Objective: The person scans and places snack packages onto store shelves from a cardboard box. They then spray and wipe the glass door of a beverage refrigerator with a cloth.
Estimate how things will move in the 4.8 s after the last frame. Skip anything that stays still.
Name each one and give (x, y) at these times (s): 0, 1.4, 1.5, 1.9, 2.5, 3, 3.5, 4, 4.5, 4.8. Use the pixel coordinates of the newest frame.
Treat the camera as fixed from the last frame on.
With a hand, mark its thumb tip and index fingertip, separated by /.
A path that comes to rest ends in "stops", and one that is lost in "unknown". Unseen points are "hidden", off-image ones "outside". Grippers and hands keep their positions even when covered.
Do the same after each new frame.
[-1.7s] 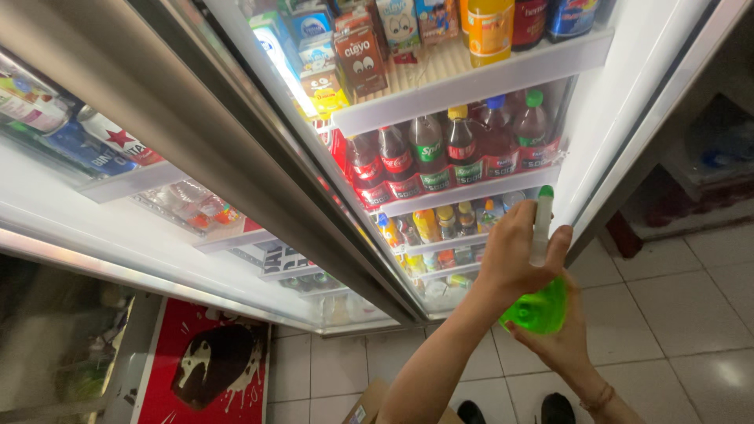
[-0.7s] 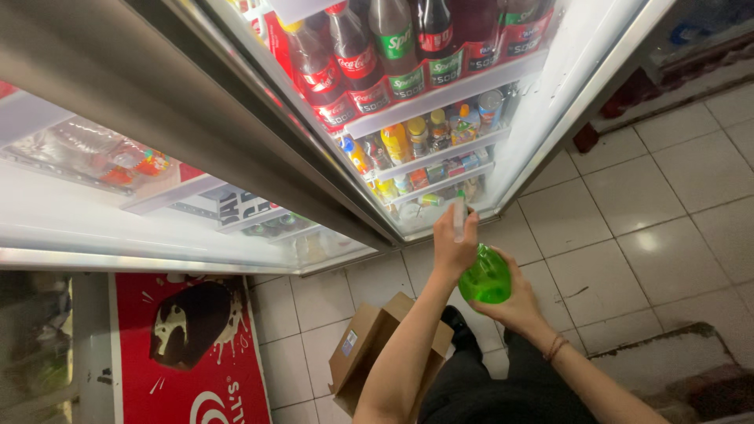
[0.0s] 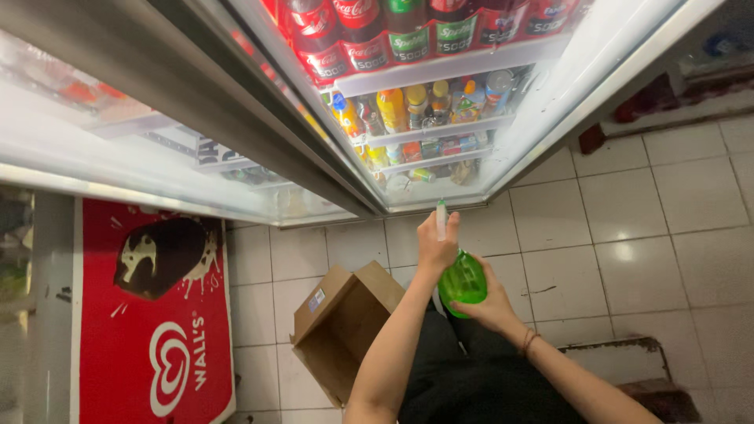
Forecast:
green spray bottle: (461, 278) outside outside outside outside outside (10, 287) (130, 272) (345, 245) outside
left hand: (456, 213)/(451, 223) outside outside outside outside (55, 191)/(63, 173) (98, 228)/(109, 223) (190, 224)/(195, 221) (383, 241)/(394, 195) (657, 366)/(713, 312)
right hand: (454, 301)/(470, 254) (85, 237)/(47, 118) (25, 222)/outside outside outside (157, 268)/(169, 203) (166, 302)/(167, 245) (225, 303)/(238, 250) (368, 271)/(407, 238) (535, 314)/(646, 341)

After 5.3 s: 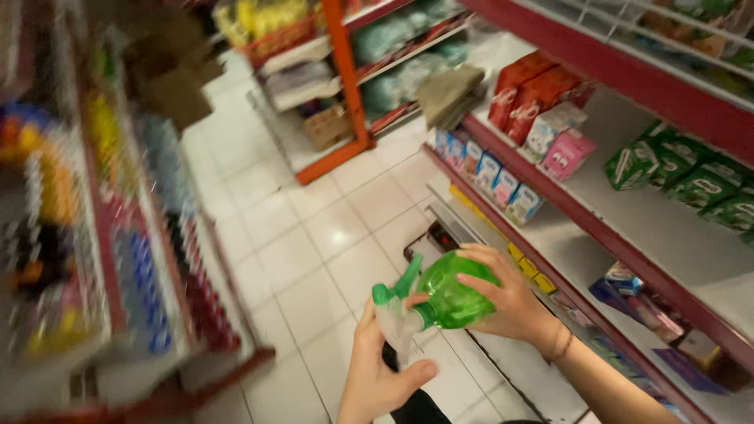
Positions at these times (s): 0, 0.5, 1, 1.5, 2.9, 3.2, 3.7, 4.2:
green spray bottle: (448, 294) (452, 185) (585, 206) (645, 217) stops
plain olive-brown cloth: (448, 94) (448, 94) (448, 94) (448, 94) (448, 94) (450, 85) (388, 82) (394, 132)
left hand: (433, 362)/(419, 308) (401, 204)/(407, 193) (518, 207)/(525, 206) (566, 212)/(568, 222) (435, 111)/(430, 95) (429, 92)/(430, 85) (370, 67)/(378, 64) (360, 84)/(368, 88)
right hand: (454, 320)/(457, 276) (460, 222)/(503, 192) (538, 264)/(578, 256) (558, 240)/(598, 230) (433, 155)/(448, 145) (426, 145)/(438, 132) (431, 137)/(446, 133) (429, 131)/(421, 126)

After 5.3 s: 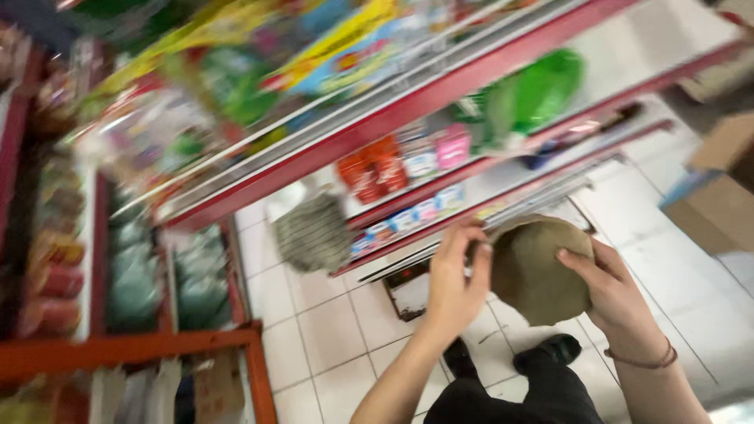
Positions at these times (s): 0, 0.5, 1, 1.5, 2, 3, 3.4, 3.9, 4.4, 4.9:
plain olive-brown cloth: (540, 271) outside outside outside hidden hidden hidden hidden hidden outside
left hand: (484, 243)/(481, 234) outside outside outside unknown
right hand: (564, 254)/(550, 241) outside outside outside unknown

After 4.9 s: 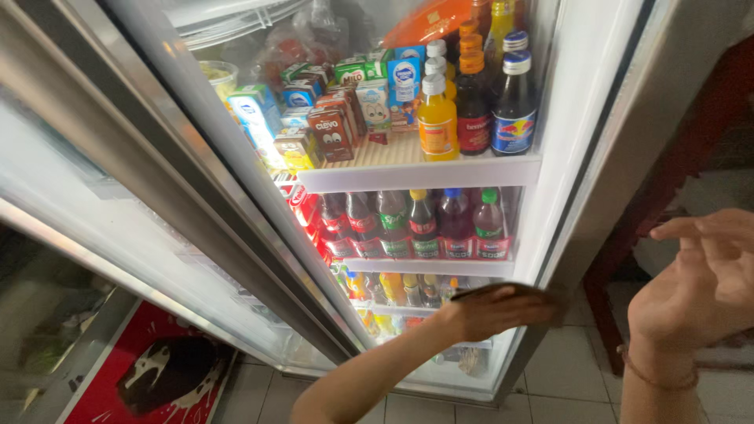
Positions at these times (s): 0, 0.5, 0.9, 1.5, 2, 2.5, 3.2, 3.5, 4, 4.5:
plain olive-brown cloth: (507, 299) (453, 167) (372, 216) (376, 289) (368, 298) (401, 335) (418, 344) (435, 313) (438, 322) (462, 366)
left hand: (504, 323)/(548, 318) (445, 204)/(485, 188) (375, 239)/(398, 227) (376, 312)/(394, 295) (385, 310)/(391, 297) (414, 343)/(422, 335) (426, 349)/(437, 344) (453, 312)/(458, 306) (451, 310)/(452, 304) (467, 376)/(483, 371)
right hand: (675, 241)/(672, 229) (553, 256)/(552, 247) (495, 275)/(491, 265) (465, 349)/(463, 340) (462, 358)/(461, 353) (476, 355)/(492, 344) (495, 355)/(519, 342) (495, 360)/(519, 347) (497, 366)/(517, 356) (518, 386)/(542, 365)

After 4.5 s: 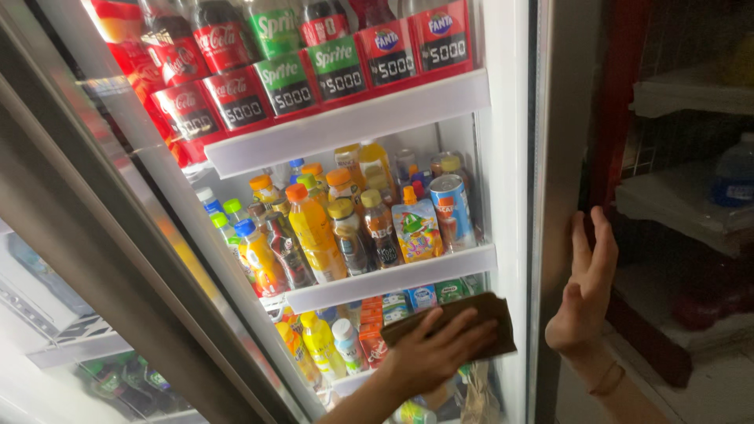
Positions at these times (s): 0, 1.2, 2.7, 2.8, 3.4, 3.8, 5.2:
plain olive-brown cloth: (454, 330) (443, 254) (405, 388) (412, 380) outside outside outside
left hand: (469, 353)/(496, 327) (441, 297)/(465, 277) (403, 414)/(420, 394) (414, 408)/(430, 389) outside/(479, 418) outside outside
right hand: (580, 281)/(606, 219) (592, 400)/(595, 345) outside outside outside outside outside

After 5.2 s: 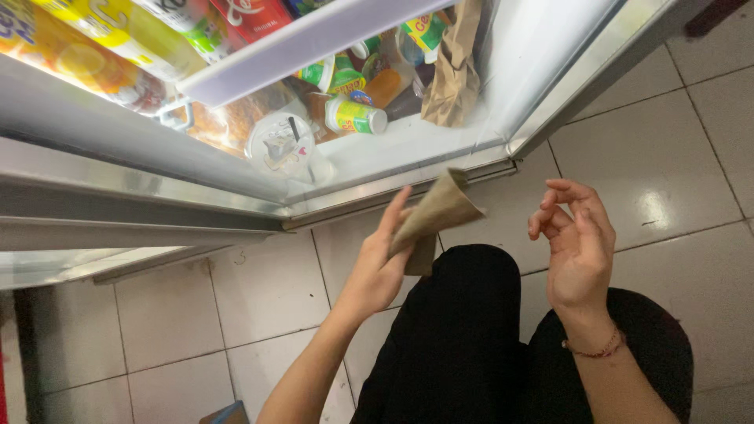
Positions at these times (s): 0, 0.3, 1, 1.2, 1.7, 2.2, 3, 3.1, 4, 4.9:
plain olive-brown cloth: (434, 218) (368, 70) (518, 118) outside (487, 167) (476, 157) (344, 212) (334, 206) (403, 261) hidden
left hand: (401, 250)/(401, 198) (367, 114)/(413, 70) (496, 130)/(533, 102) (564, 47)/outside (472, 182)/(511, 159) (458, 173)/(500, 150) (342, 225)/(357, 205) (331, 219)/(345, 198) (370, 264)/(393, 233) unknown
right hand: (581, 211)/(548, 189) (567, 200)/(531, 180) (624, 208)/(580, 185) (643, 205)/(598, 180) (633, 211)/(588, 188) (557, 228)/(516, 210) (432, 235)/(400, 234) (430, 231)/(399, 231) (524, 248)/(484, 250) unknown

